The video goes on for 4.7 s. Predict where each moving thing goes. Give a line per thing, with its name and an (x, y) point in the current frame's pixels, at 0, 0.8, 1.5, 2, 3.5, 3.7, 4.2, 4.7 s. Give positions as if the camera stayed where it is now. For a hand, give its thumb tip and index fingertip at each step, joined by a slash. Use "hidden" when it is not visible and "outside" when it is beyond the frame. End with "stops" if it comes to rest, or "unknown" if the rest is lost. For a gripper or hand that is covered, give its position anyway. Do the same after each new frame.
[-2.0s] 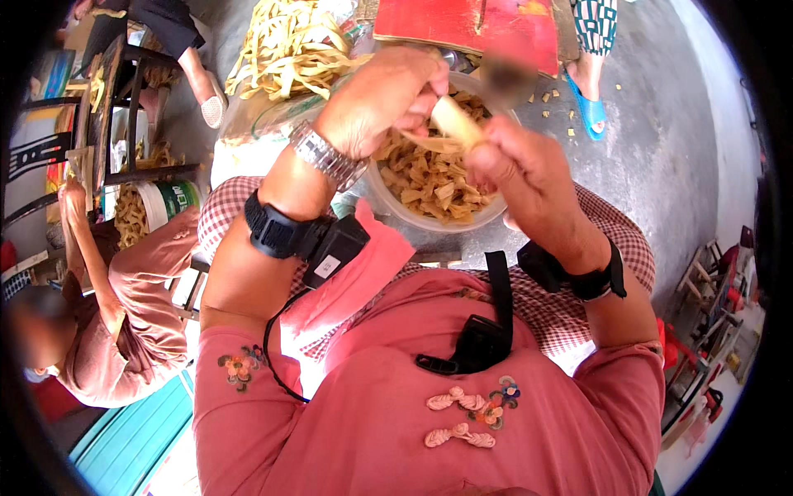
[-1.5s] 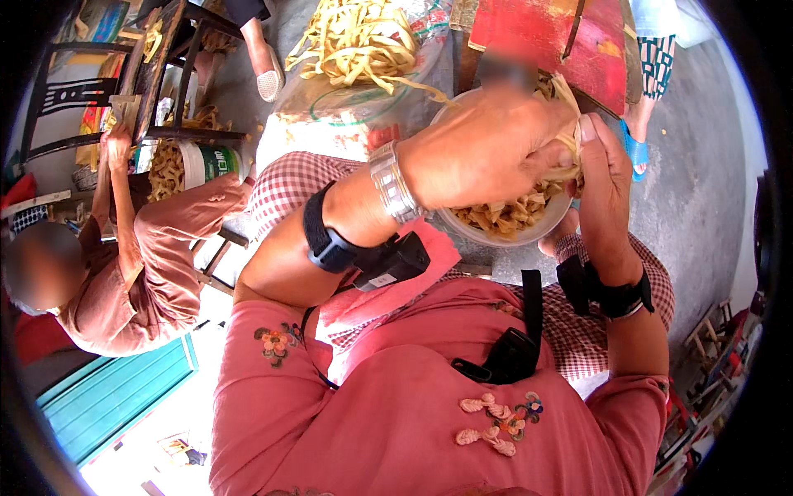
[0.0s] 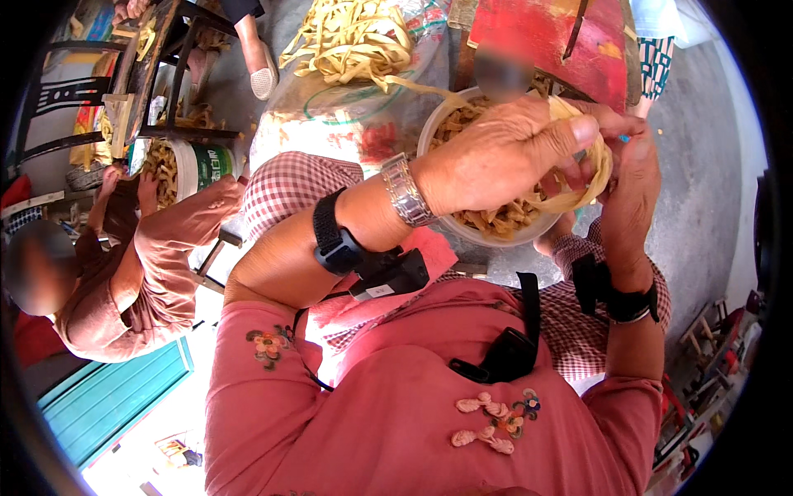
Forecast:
long pale yellow tofu skin strip: (592, 167) (565, 189) (548, 156) (583, 157) (601, 54) (590, 93) (469, 251) (571, 89)
left hand: (599, 137)/(609, 144) (579, 85)/(613, 146) (570, 101)/(591, 157) (592, 114)/(583, 139) outside (554, 130)/(539, 126) (534, 105)/(540, 136) (570, 165)/(575, 139)
right hand: (644, 125)/(601, 109) (603, 179)/(577, 179) (582, 186)/(562, 192) (601, 178)/(595, 200) (615, 63)/(621, 78) (619, 120)/(618, 139) (487, 249)/(495, 240) (589, 117)/(564, 132)

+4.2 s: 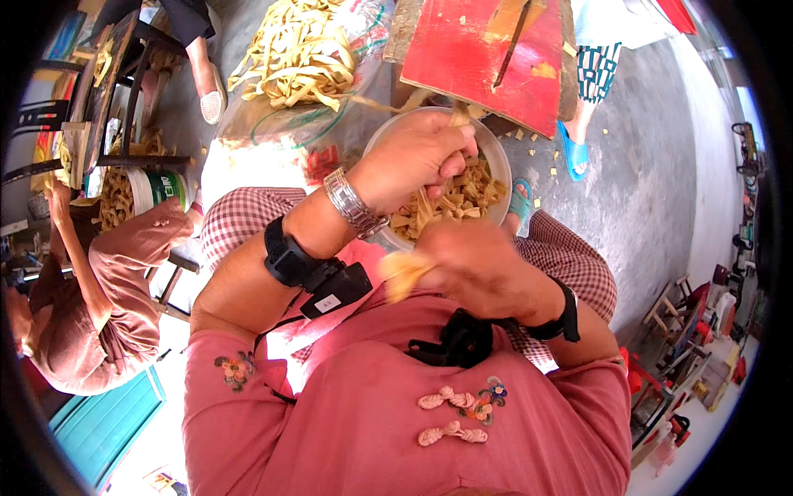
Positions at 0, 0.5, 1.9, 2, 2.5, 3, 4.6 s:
long pale yellow tofu skin strip: (409, 267) (497, 116) (529, 126) (524, 111) (493, 122) (542, 34) (487, 171)
left hand: (467, 130)/(473, 157) (495, 186)/(499, 163) (417, 11)/(499, 49) (438, 22)/(496, 58) (466, 73)/(469, 85) (494, 1)/(489, 8) (485, 160)/(481, 149)
right hand: (422, 264)/(431, 256) (516, 139)/(493, 154) (578, 134)/(564, 141) (556, 138)/(549, 138) (523, 156)/(517, 164) (587, 59)/(587, 86) (504, 146)/(501, 182)

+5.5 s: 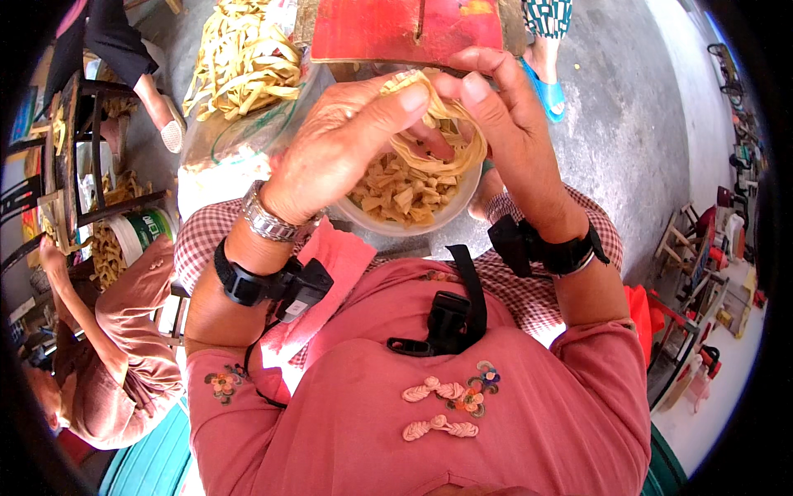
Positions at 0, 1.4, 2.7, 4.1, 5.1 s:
long pale yellow tofu skin strip: (446, 146) (418, 115) (421, 119) (442, 62) (453, 80)
left hand: (421, 90)/(452, 94) (358, 58)/(433, 100) (314, 42)/(394, 86) (385, 19)/(393, 15) outside
right hand: (478, 72)/(454, 74) (556, 64)/(504, 80) (455, 151)/(436, 167) (486, 83)/(492, 109) (460, 1)/(476, 18)

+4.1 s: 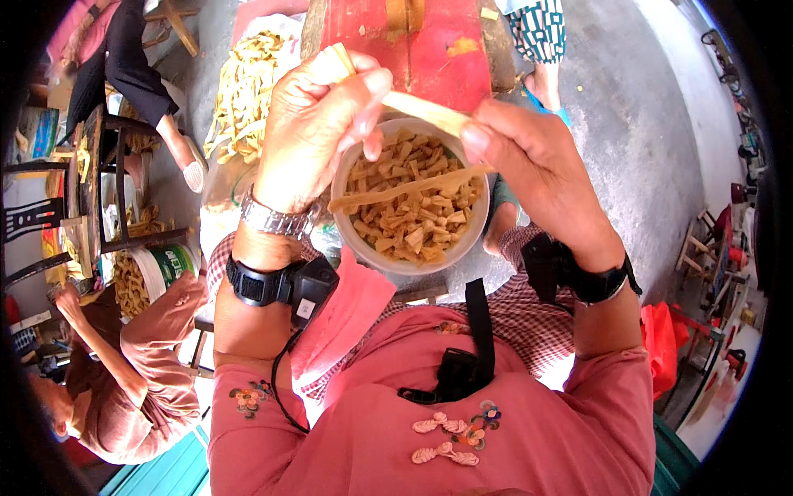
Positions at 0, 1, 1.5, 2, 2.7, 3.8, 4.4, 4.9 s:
long pale yellow tofu skin strip: (431, 114) (451, 124) (439, 57) (379, 180) (415, 186) (422, 170) (431, 194) (433, 182)
left hand: (376, 78)/(384, 73) (362, 22)/(366, 32) (433, 147)/(436, 175) (425, 173)/(423, 169) (390, 157)/(395, 147) (387, 132)/(391, 142) (389, 123)/(400, 132) (417, 183)/(422, 174)
right hand: (473, 131)/(484, 153) (450, 46)/(467, 60) (464, 80)/(445, 110) (411, 214)/(398, 211) (432, 141)/(412, 162) (501, 112)/(453, 128) (478, 139)/(441, 157) (444, 148)/(423, 167)

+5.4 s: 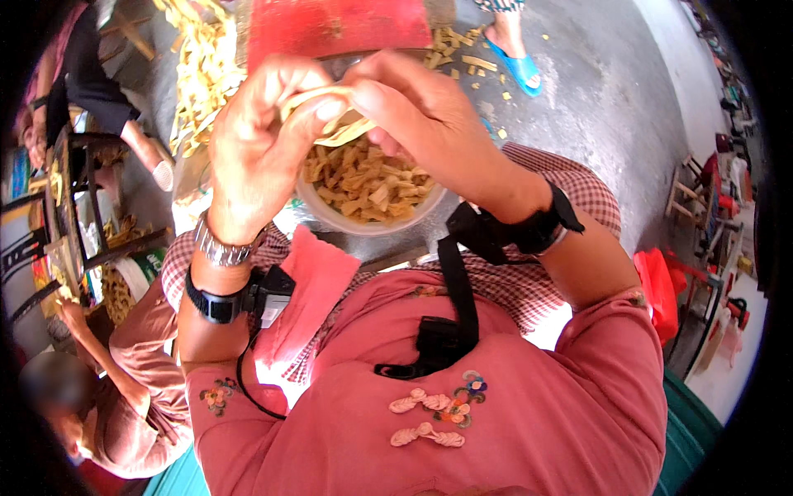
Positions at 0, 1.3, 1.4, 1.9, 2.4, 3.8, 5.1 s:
long pale yellow tofu skin strip: (335, 114) (339, 122) (351, 96) (320, 85) (322, 90) outside (325, 123)
left hand: (330, 105)/(331, 89) (287, 60)/(369, 67) (253, 51)/(341, 52) (203, 45)/(293, 29) (279, 54)/(310, 73) outside (371, 141)/(378, 139)
right hand: (359, 92)/(355, 115) (374, 70)/(372, 82) (396, 69)/(401, 92) (381, 94)/(381, 109) (367, 109)/(373, 117) outside (335, 172)/(333, 162)

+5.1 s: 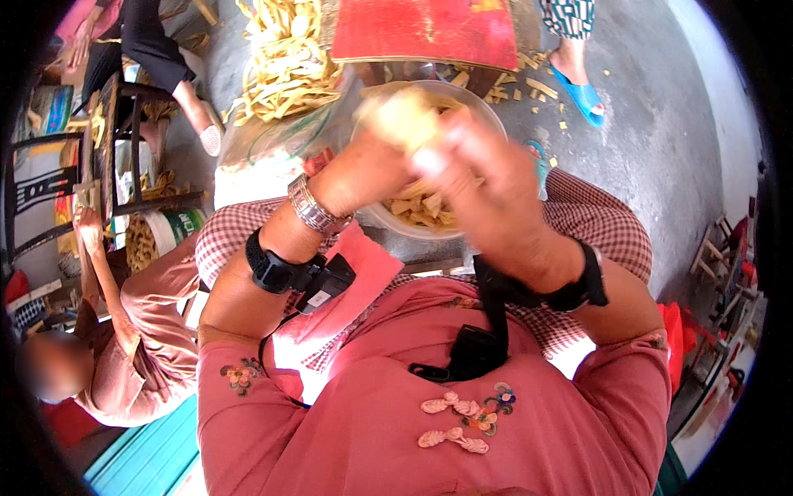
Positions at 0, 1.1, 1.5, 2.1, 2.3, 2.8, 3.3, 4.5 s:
long pale yellow tofu skin strip: (406, 120) (437, 120) (449, 129) (422, 75) (423, 71) (400, 68) outside (428, 111)
left hand: (443, 146)/(448, 146) (431, 112)/(461, 79) (440, 108)/(464, 83) (312, 30)/(393, 41) (371, 57)/(395, 71) (341, 38)/(363, 36) outside (411, 119)/(419, 105)
right hand: (417, 169)/(413, 159) (468, 87)/(442, 94) (466, 74)/(448, 78) (497, 99)/(502, 114) (477, 102)/(476, 109) (458, 91)/(473, 127) outside (436, 78)/(432, 98)

